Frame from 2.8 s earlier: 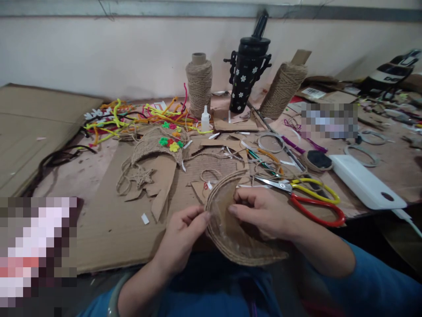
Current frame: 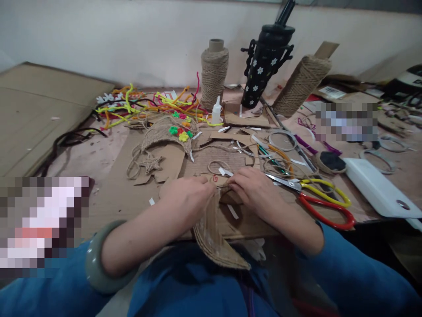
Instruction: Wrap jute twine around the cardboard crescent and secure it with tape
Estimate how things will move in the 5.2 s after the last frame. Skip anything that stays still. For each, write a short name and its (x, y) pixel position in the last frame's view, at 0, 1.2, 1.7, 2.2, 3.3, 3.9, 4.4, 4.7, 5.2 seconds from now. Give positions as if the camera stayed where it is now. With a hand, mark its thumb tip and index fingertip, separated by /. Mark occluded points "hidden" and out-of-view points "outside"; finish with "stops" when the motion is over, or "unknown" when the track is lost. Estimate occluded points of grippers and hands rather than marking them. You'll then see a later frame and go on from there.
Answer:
twine-edged cardboard crescent: (211, 233) (212, 233) (210, 231) (214, 231) (213, 231) (213, 230) (212, 228) (211, 224) (209, 229)
left hand: (211, 194)/(213, 195) (218, 185)/(214, 190) (218, 185)/(215, 189) (219, 185)/(216, 190) (219, 184)/(215, 190) (222, 184)/(218, 188) (223, 184)/(216, 176) (221, 170)/(218, 174) (222, 164)/(214, 152)
right hand: (231, 184)/(230, 187) (234, 184)/(234, 185) (234, 185)/(234, 185) (234, 184)/(235, 185) (234, 183)/(233, 183) (251, 178)/(244, 179) (289, 179)/(282, 179) (307, 177)/(300, 174) (295, 152)/(290, 153)

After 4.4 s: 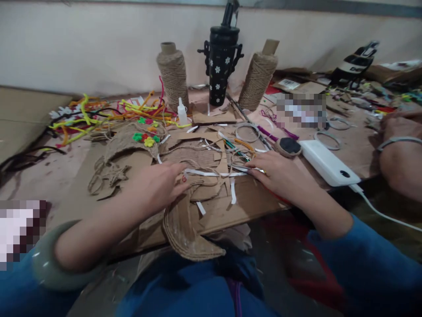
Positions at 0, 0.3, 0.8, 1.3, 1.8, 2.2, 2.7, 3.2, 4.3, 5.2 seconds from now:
white double-sided tape roll: (247, 133) (247, 133) (243, 133) (246, 117) (205, 236) (230, 260) (221, 233) (218, 214) (204, 193) (237, 201)
left hand: (188, 183)/(183, 177) (185, 170)/(185, 174) (181, 164)/(176, 154) (141, 213)/(142, 200) (164, 224)/(183, 224) (212, 279)/(216, 290) (208, 265)/(214, 281) (209, 231)/(215, 209) (174, 204)/(175, 216) (158, 219)/(165, 215)
right hand: (249, 168)/(245, 170) (263, 164)/(258, 162) (255, 142)/(252, 144) (258, 125)/(253, 130) (234, 264)/(227, 262) (218, 290)/(218, 285) (260, 237)/(252, 204) (230, 211)/(225, 208) (207, 181)/(209, 192) (198, 190)/(200, 197)

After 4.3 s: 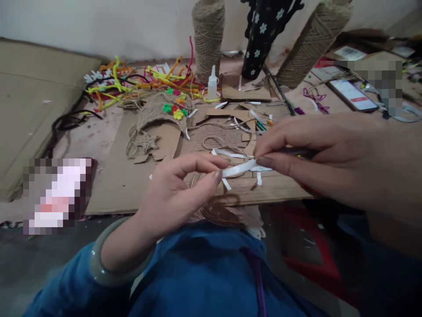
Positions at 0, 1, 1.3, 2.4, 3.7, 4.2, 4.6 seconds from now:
twine-edged cardboard crescent: (214, 211) (203, 193) (207, 197) (210, 200) (213, 205) (209, 202) (215, 201)
white double-sided tape roll: (241, 169) (256, 177) (252, 175) (253, 176) (250, 182) (252, 185) (253, 186)
left hand: (218, 173)/(219, 184) (191, 186)/(196, 184) (198, 187)/(204, 182) (203, 180)/(209, 175) (213, 174)/(219, 168) (216, 167)/(211, 165) (218, 165)/(213, 169)
right hand: (261, 155)/(256, 167) (227, 166)/(229, 173) (226, 162)/(228, 169) (229, 160)/(231, 167) (231, 162)/(232, 168) (233, 164)/(233, 170) (233, 164)/(232, 168)

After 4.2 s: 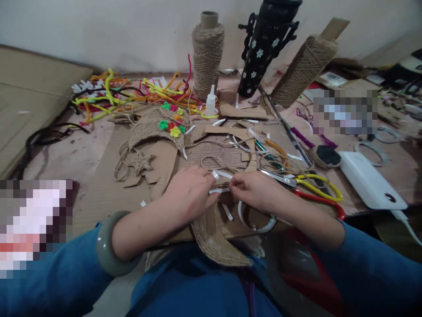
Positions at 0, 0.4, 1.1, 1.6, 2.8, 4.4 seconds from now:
twine-edged cardboard crescent: (211, 236) (218, 235) (232, 241) (240, 247) (234, 293) (247, 229)
white double-sided tape roll: (257, 215) (258, 216) (267, 241) (302, 275) (262, 216) outside
left hand: (218, 193)/(211, 188) (220, 191)/(214, 194) (221, 201)/(218, 213) (226, 206)/(218, 217) (238, 221)/(237, 220) (220, 200)/(225, 197)
right hand: (236, 189)/(235, 195) (236, 189)/(234, 192) (245, 214)/(245, 218) (274, 234)/(267, 242) (247, 208)/(243, 198) (312, 258)/(314, 277)

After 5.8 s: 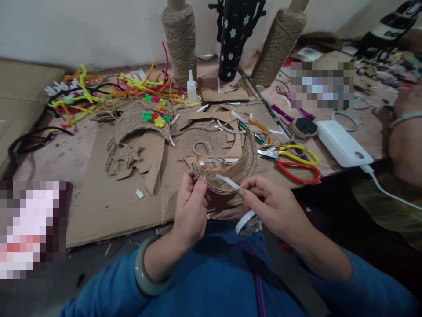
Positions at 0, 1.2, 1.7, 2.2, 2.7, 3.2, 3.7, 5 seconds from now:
twine-edged cardboard crescent: (229, 179) (237, 187) (236, 186) (237, 189) (239, 194) (240, 188) (236, 196) (242, 187)
white double-sided tape roll: (248, 223) hidden hidden hidden (261, 216) (275, 210) hidden (281, 240)
left hand: (207, 175)/(208, 169) (222, 176)/(214, 167) (221, 177)/(212, 168) (221, 178)/(212, 171) (223, 181)/(221, 173) (218, 178)/(216, 171) (216, 177)/(214, 171) (223, 183)/(213, 167)
right hand: (239, 191)/(241, 196) (252, 185)/(255, 197) (253, 184)/(253, 195) (254, 185)/(252, 195) (260, 189)/(259, 197) (271, 183)/(265, 175) (259, 202)/(247, 196) (257, 200)/(248, 202)

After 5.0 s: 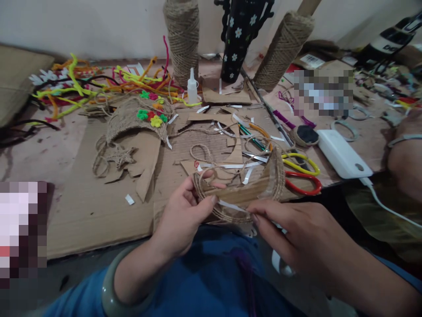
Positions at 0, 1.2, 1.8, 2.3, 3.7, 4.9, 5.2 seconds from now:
twine-edged cardboard crescent: (243, 199) (237, 208) (243, 282) (210, 244) (205, 243) (202, 221) (201, 223)
white double-sided tape roll: (284, 262) (296, 245) (260, 214) (247, 206) (249, 205) (261, 198) (263, 199)
left hand: (222, 194)/(212, 174) (215, 191)/(210, 176) (232, 213)/(234, 212) (211, 198)/(211, 201) (207, 196)/(203, 189) (208, 173)/(208, 176) (207, 172)/(206, 177)
right hand: (259, 214)/(247, 215) (296, 190)/(289, 192) (243, 195)/(244, 182) (227, 183)/(224, 174) (233, 178)/(233, 169) (246, 168)/(251, 160) (248, 169)/(254, 161)

